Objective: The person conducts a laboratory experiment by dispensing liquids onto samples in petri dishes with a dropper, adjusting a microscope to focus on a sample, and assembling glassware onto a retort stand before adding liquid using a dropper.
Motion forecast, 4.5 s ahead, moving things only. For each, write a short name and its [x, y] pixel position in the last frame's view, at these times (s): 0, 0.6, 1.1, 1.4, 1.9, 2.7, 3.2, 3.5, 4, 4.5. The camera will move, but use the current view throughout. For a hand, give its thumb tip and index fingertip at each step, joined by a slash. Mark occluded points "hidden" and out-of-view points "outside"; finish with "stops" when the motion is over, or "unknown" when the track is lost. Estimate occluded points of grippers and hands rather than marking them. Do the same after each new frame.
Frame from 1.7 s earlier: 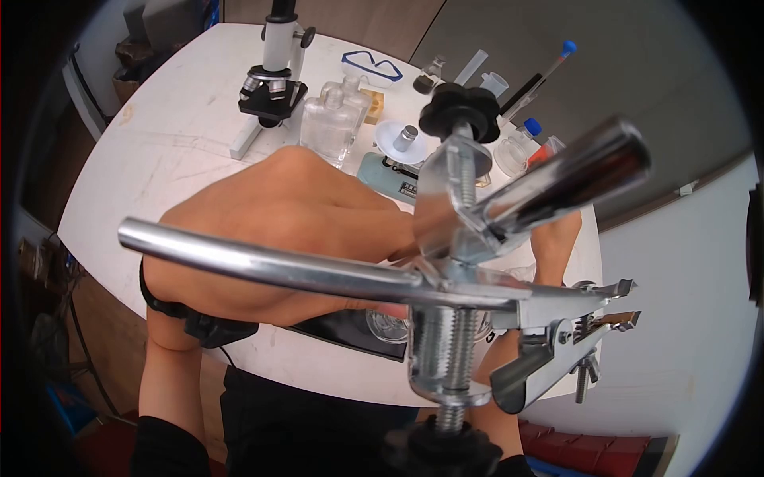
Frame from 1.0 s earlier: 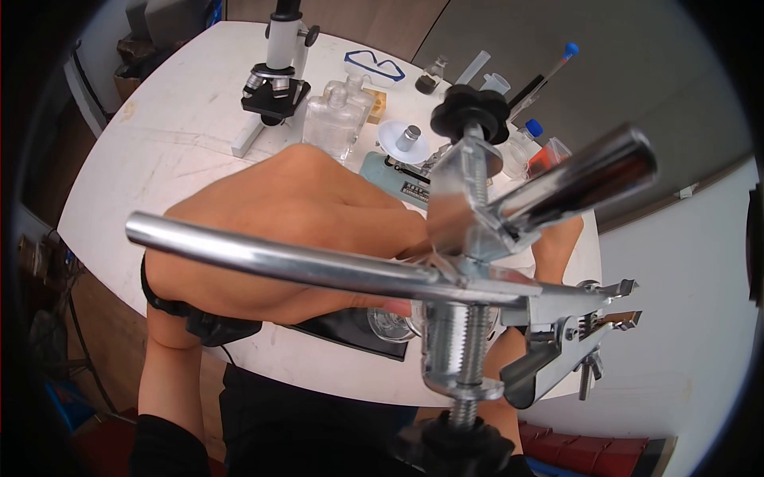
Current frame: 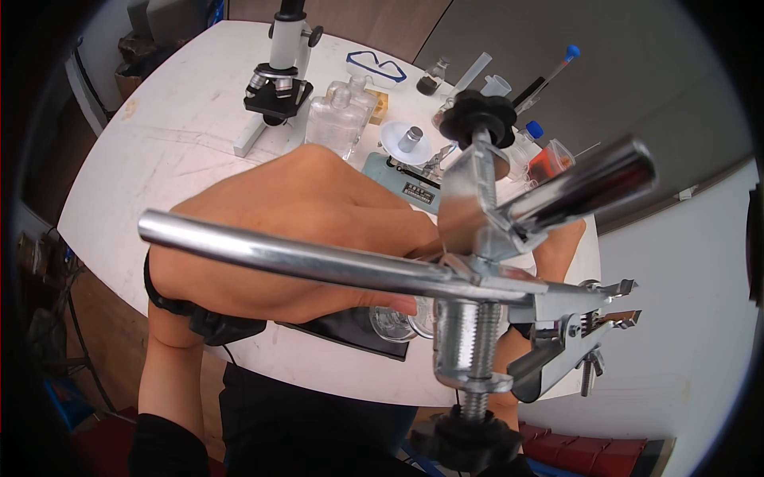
glass alcohol lamp: [393, 323] [393, 323] [393, 323] [393, 323] [393, 323] [393, 323] [393, 323] [393, 323] [393, 323] [409, 358]
clear glass beaker: hidden hidden hidden hidden hidden [477, 339] [477, 339] [477, 339] [466, 347] [465, 352]
left hand: [408, 321]/[394, 262] [400, 285]/[404, 268] [406, 288]/[405, 271] [400, 277]/[407, 271] [415, 323]/[400, 257] [365, 357]/[343, 299] [420, 423]/[501, 324] [418, 393]/[473, 303] [420, 381]/[427, 335] [411, 351]/[412, 299]
right hand: [537, 204]/[538, 194] [540, 199]/[543, 190] [535, 196]/[546, 188] [535, 196]/[546, 188] [533, 198]/[543, 191] [561, 225]/[567, 219] [492, 340]/[525, 264] [467, 354]/[515, 254] [448, 344]/[485, 268] [444, 342]/[479, 274]

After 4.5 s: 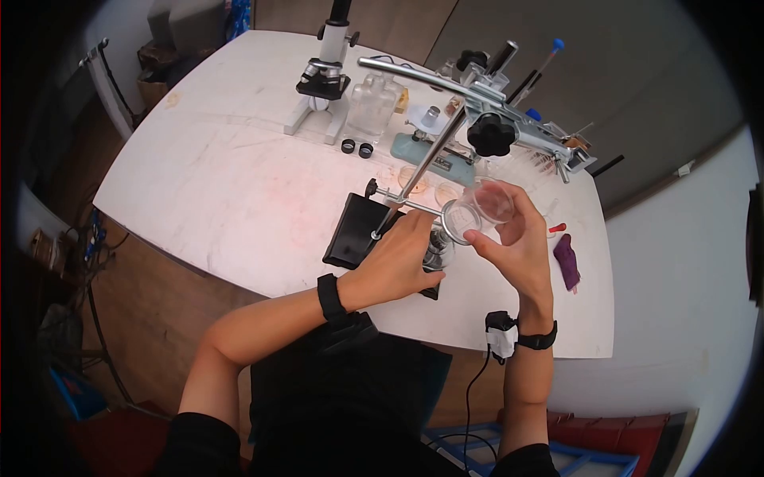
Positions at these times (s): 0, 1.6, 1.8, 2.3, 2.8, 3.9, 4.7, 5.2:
glass alcohol lamp: [438, 250] [327, 222] [285, 171] [294, 182] [401, 280] [476, 293] [486, 290] [485, 288]
clear glass beaker: [479, 210] [476, 205] [476, 205] [472, 202] [473, 202] [462, 199] stops
left hand: [438, 270]/[436, 220] [326, 253]/[329, 185] [290, 196]/[282, 143] [296, 207]/[287, 155] [389, 307]/[413, 244] [460, 311]/[480, 267] [471, 302]/[487, 268] [471, 294]/[486, 274]

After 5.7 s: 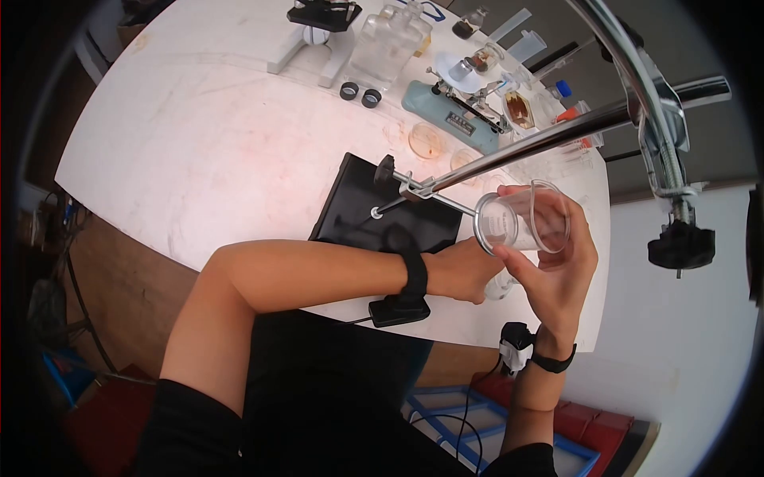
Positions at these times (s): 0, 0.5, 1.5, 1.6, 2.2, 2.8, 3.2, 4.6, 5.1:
clear glass beaker: [525, 219] [524, 219] [524, 215] [524, 215] [528, 218] [528, 222] [564, 242] [530, 284] [527, 285]
left hand: [480, 295]/[495, 274] [477, 294]/[481, 280] [477, 287]/[504, 259] [483, 286]/[512, 258] [479, 287]/[504, 266] [467, 297]/[490, 272] [473, 291]/[494, 262] [474, 285]/[496, 246] [473, 285]/[496, 244]
right hand: [497, 251]/[534, 195] [491, 253]/[528, 196] [491, 249]/[529, 194] [490, 250]/[529, 195] [498, 252]/[532, 196] [495, 255]/[534, 196] [535, 262]/[584, 215] [512, 294]/[540, 272] [510, 296]/[537, 272]

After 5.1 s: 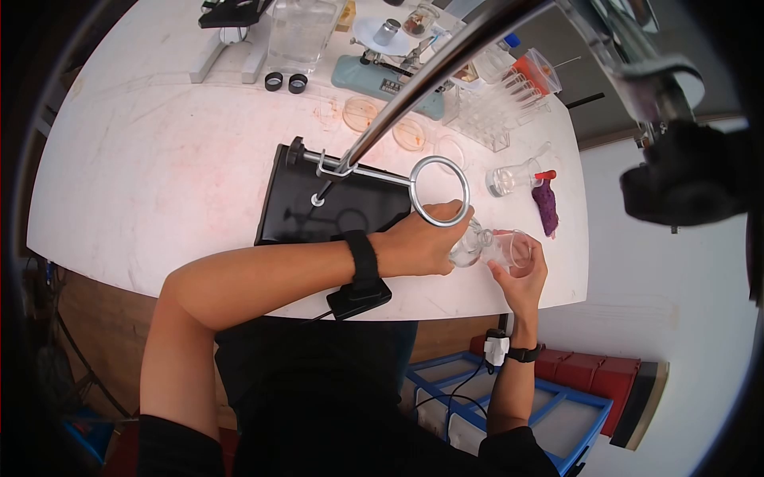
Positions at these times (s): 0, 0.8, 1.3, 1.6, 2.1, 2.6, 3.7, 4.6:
left hand: [445, 261]/[463, 212] [447, 262]/[464, 211] [450, 258]/[469, 215] [451, 266]/[468, 213] [439, 279]/[467, 218] [341, 273]/[374, 228] [307, 194]/[297, 172] [340, 256]/[319, 243]
right hand: [489, 265]/[514, 235] [483, 264]/[508, 235] [480, 259]/[504, 230] [477, 261]/[508, 224] [477, 264]/[515, 224] [491, 267]/[525, 228] [566, 216]/[574, 202] [552, 173]/[549, 174]

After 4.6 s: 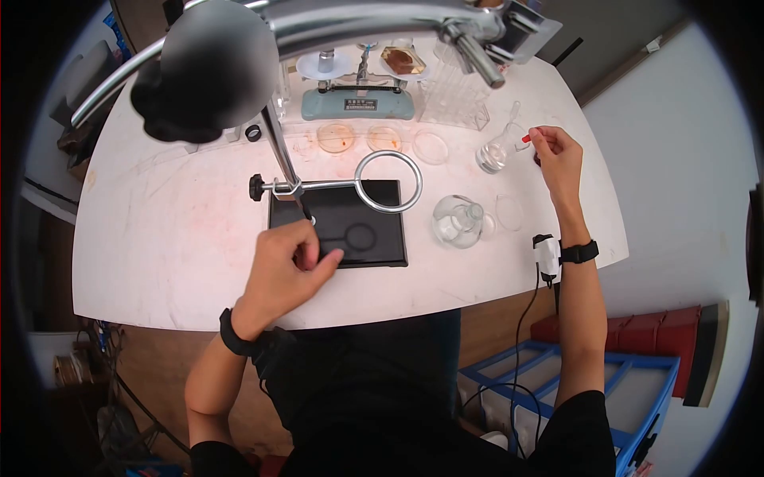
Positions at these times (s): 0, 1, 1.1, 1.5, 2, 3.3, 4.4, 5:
dropper with red bulb: [524, 141] [532, 136] [533, 137] [527, 138] [520, 138] [543, 193] [525, 204] [524, 202]
left hand: [332, 264]/[307, 256] [445, 236]/[444, 173] [445, 235]/[442, 171] [443, 231]/[438, 170] [442, 232]/[438, 173] [436, 225]/[433, 169] [440, 227]/[435, 176] [440, 227]/[437, 175]
right hand: [531, 130]/[531, 133] [541, 122]/[542, 126] [543, 121]/[543, 125] [538, 124]/[538, 130] [529, 126]/[530, 130] [561, 184]/[559, 177] [537, 192]/[536, 190] [536, 191]/[536, 188]

